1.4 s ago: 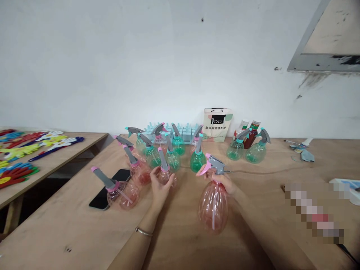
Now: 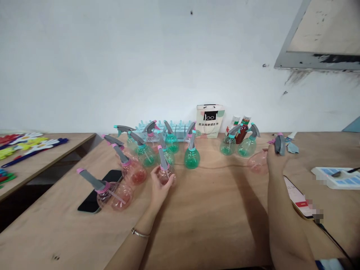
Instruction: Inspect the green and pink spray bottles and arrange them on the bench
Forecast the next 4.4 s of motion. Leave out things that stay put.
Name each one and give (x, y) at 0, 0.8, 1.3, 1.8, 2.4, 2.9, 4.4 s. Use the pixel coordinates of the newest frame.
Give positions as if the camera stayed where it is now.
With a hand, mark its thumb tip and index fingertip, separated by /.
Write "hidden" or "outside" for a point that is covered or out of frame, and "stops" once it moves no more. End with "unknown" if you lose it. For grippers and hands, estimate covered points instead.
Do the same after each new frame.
pink spray bottle: (164, 171) (174, 174) (206, 189) (208, 188) (213, 186) (209, 176) (203, 193)
green spray bottle: (192, 156) (192, 156) (192, 156) (192, 156) (180, 180) (161, 187) (170, 189)
left hand: (172, 174)/(161, 167) (182, 181)/(169, 167) (199, 205)/(200, 181) (194, 155)/(183, 141) (185, 173)/(182, 158) (168, 178)/(163, 160) (175, 184)/(174, 171)
right hand: (271, 145)/(269, 143) (233, 165)/(242, 155) (202, 187)/(200, 174) (204, 184)/(201, 175) (207, 183)/(207, 164) (206, 167)/(200, 155) (203, 161)/(198, 167)

